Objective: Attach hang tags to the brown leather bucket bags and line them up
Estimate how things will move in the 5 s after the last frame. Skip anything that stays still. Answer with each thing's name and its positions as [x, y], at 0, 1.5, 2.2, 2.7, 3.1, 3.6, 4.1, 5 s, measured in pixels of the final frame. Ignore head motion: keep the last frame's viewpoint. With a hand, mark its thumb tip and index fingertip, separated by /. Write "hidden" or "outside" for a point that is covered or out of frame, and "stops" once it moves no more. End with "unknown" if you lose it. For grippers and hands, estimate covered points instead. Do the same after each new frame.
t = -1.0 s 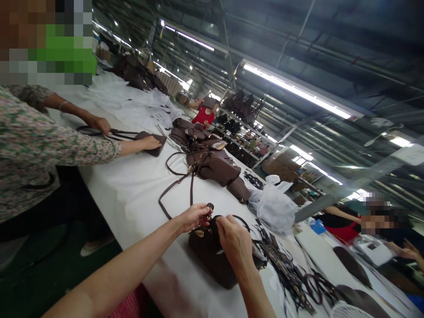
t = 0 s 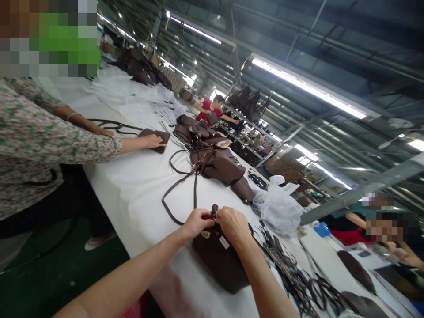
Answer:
brown leather bucket bag with strap: [225, 259] [216, 238] [224, 261] [223, 260] [224, 259] [223, 259] [227, 257] [232, 259]
left hand: [216, 224]/[216, 223] [216, 213]/[212, 214] [219, 215]/[217, 215] [215, 216]/[215, 221] [215, 215]/[218, 218] [214, 218]/[215, 217] [209, 215]/[209, 213] [205, 211]/[206, 207]
right hand: [218, 217]/[219, 219] [221, 215]/[217, 220] [223, 216]/[216, 220] [223, 216]/[217, 219] [222, 217]/[217, 221] [223, 214]/[218, 215] [233, 241]/[218, 229] [221, 217]/[218, 217]

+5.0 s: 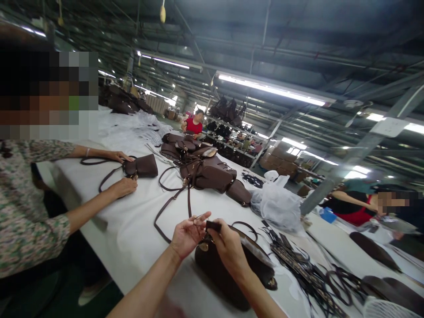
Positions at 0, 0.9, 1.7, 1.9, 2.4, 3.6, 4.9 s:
brown leather bucket bag with strap: [232, 272] [234, 270] [241, 281] [236, 278] [242, 281] [253, 288] [251, 289]
dark hang tag with string: hidden hidden [202, 227] [188, 217] [200, 300] stops
left hand: [195, 225]/[196, 221] [197, 218]/[199, 220] [205, 231]/[205, 224] [188, 217]/[187, 220] [205, 229]/[204, 239] [258, 185]/[254, 197] [261, 194]/[262, 206]
right hand: [211, 228]/[209, 228] [203, 222]/[199, 222] [204, 236]/[203, 216] [221, 239]/[215, 228] [241, 265]/[232, 239] [338, 260]/[336, 277] [281, 219]/[282, 232]

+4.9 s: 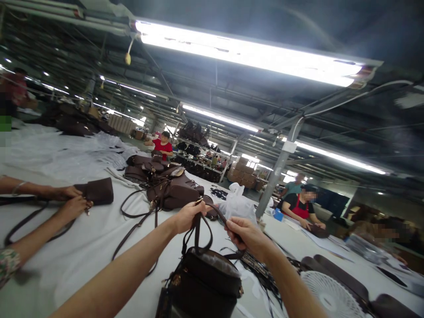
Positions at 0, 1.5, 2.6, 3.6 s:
brown leather bucket bag with strap: [204, 287] [207, 286] [208, 292] [198, 299]
white paper strip: [257, 311] [257, 311] outside [217, 261]
left hand: [209, 203]/[213, 213] [227, 244]/[224, 239] [216, 244]/[206, 240] [216, 250]/[214, 249]
right hand: [223, 220]/[228, 231] [220, 231]/[213, 218] outside [217, 261]/[216, 267]

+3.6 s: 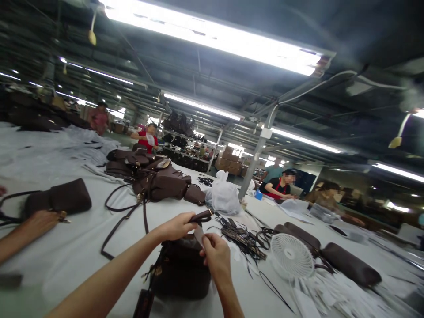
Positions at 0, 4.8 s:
white paper strip: [199, 236] [190, 246]
left hand: [198, 227]/[197, 228] [184, 234]/[191, 237]

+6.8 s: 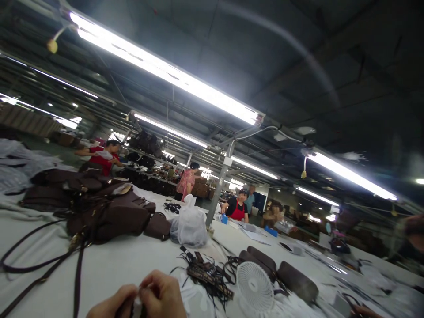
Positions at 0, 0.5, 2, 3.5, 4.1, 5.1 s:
brown leather bucket bag with strap: hidden [138, 317] outside outside outside outside
white paper strip: [137, 305] [140, 276] [149, 266] [150, 284] hidden hidden
right hand: [141, 293]/[139, 293] [152, 253]/[146, 258] [149, 276]/[156, 282] [151, 311]/[140, 308] [151, 315]/outside unknown

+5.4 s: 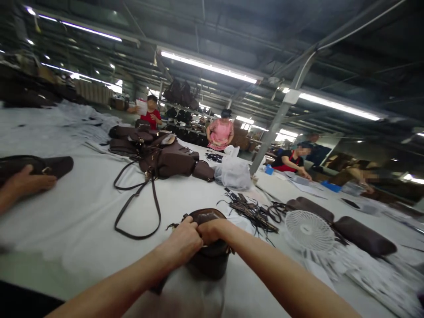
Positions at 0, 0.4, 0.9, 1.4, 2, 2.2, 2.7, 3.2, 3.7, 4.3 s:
brown leather bucket bag with strap: [207, 246] [208, 244] [209, 247] [212, 247] [205, 244] [202, 238] [199, 246] stops
left hand: [197, 245]/[194, 250] [210, 245]/[205, 244] [221, 242]/[218, 239] [230, 218]/[232, 215] [212, 200]/[213, 199] [200, 196]/[204, 189] [230, 252]/[229, 251] [226, 239]/[225, 241] [221, 236]/[227, 236] [222, 237]/[223, 234]

